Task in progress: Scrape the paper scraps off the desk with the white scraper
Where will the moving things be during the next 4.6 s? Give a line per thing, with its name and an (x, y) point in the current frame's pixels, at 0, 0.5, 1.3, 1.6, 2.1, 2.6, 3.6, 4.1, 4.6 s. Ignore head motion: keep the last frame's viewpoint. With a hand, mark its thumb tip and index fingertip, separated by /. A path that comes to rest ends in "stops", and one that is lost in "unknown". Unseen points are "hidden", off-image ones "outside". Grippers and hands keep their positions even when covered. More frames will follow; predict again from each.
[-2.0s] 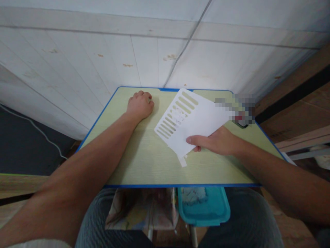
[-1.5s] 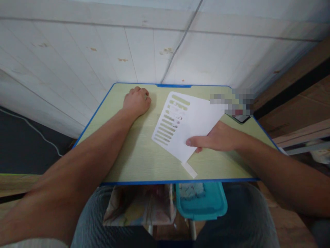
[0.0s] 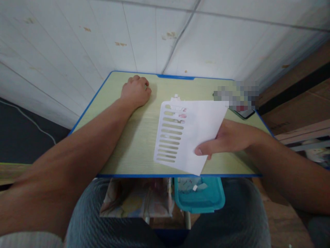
white slotted plastic scraper: (190, 133) (200, 112) (180, 125) (181, 122) (179, 130) (179, 124) (214, 88) (201, 99) (192, 118)
small white paper scrap: hidden hidden hidden hidden hidden hidden (168, 137) (168, 137) (182, 165)
left hand: (147, 89)/(148, 87) (147, 89)/(148, 87) (149, 88)/(150, 87) (149, 88)/(150, 87) (149, 88)/(151, 86) (150, 89)/(154, 86) (149, 89)/(155, 88) (154, 91)/(153, 86) (153, 90)/(154, 84)
right hand: (194, 156)/(187, 149) (200, 133)/(201, 129) (173, 152)/(181, 151) (169, 149)/(184, 155) (169, 160)/(186, 167) (166, 151)/(183, 158) (189, 114)/(198, 125) (184, 119)/(194, 132) (187, 143)/(198, 144)

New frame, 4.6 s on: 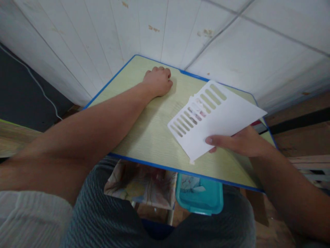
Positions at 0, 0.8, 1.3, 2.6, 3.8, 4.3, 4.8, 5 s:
white slotted plastic scraper: (213, 118) (226, 107) (234, 100) (212, 111) (244, 94) (223, 101) (215, 109) (202, 122)
left hand: (172, 83)/(173, 77) (176, 84)/(174, 76) (179, 87)/(175, 74) (169, 82)/(171, 77) (169, 81)/(171, 79) (175, 86)/(175, 74) (170, 83)/(172, 78) (169, 82)/(172, 78)

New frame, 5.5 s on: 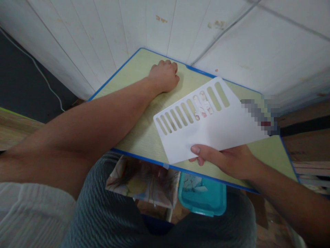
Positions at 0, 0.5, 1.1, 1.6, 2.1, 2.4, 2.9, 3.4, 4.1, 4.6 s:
white slotted plastic scraper: (206, 123) (280, 86) (235, 102) (216, 112) (218, 115) (220, 112) (254, 97) (234, 99) (217, 110) (203, 122)
right hand: (189, 150)/(204, 165) (241, 101)/(250, 111) (208, 119)/(222, 135) (195, 128)/(206, 141) (193, 137)/(204, 155) (196, 134)/(208, 152) (233, 115)/(243, 112) (212, 118)/(225, 125) (198, 129)/(207, 141) (192, 139)/(199, 147)

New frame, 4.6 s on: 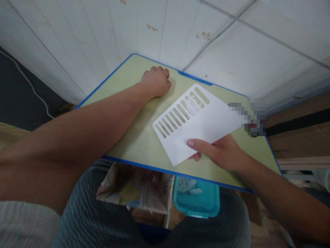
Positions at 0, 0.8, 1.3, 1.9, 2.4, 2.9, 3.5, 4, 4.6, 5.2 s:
white slotted plastic scraper: (195, 125) (198, 122) (194, 126) (264, 86) (226, 100) (202, 88) (213, 85) (222, 86) (238, 113) (233, 114)
left hand: (168, 81)/(167, 78) (167, 81)/(168, 78) (168, 81)/(170, 79) (167, 82)/(167, 79) (166, 82)/(167, 79) (165, 81)/(165, 78) (161, 82)/(160, 82) (161, 81)/(161, 82) (162, 82)/(164, 82) (163, 82)/(165, 82)
right hand: (184, 142)/(192, 150) (180, 148)/(194, 162) (178, 152)/(192, 166) (232, 104)/(236, 114) (218, 109)/(218, 119) (194, 98)/(191, 99) (203, 93)/(200, 103) (212, 90)/(211, 97) (214, 121)/(207, 133) (211, 128)/(203, 136)

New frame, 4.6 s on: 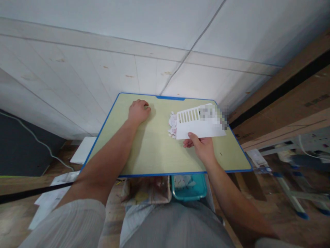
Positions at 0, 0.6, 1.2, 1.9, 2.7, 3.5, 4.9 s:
white slotted plastic scraper: (200, 123) (197, 124) (202, 134) (197, 137) (207, 145) (203, 131) (187, 146)
small white paper scrap: hidden (173, 149) (173, 149) (175, 156) (190, 173) hidden hidden
left hand: (147, 108)/(148, 106) (148, 108)/(149, 107) (149, 108)/(149, 107) (143, 114)/(140, 108) (139, 112)/(137, 109) (139, 112)/(138, 109) (146, 114)/(141, 107)
right hand: (186, 132)/(186, 140) (186, 137)/(184, 143) (190, 145)/(188, 154) (188, 151)/(187, 160) (201, 158)/(202, 163) (192, 144)/(192, 147) (177, 163)/(179, 171)

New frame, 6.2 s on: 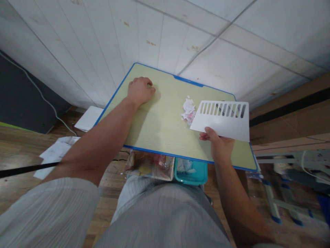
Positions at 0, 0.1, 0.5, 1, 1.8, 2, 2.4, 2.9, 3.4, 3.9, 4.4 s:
white slotted plastic scraper: (222, 120) (223, 120) (218, 119) (210, 123) (201, 132) (195, 132) (194, 130) (204, 132) (198, 134) (205, 130) (214, 114)
right hand: (205, 128)/(208, 130) (205, 127)/(207, 130) (200, 126)/(197, 134) (196, 132)/(195, 145) (186, 142)/(187, 155) (180, 144)/(184, 158) (180, 145)/(185, 159) (189, 142)/(189, 154) (185, 148)/(186, 156) (191, 141)/(191, 150) (197, 121)/(197, 129)

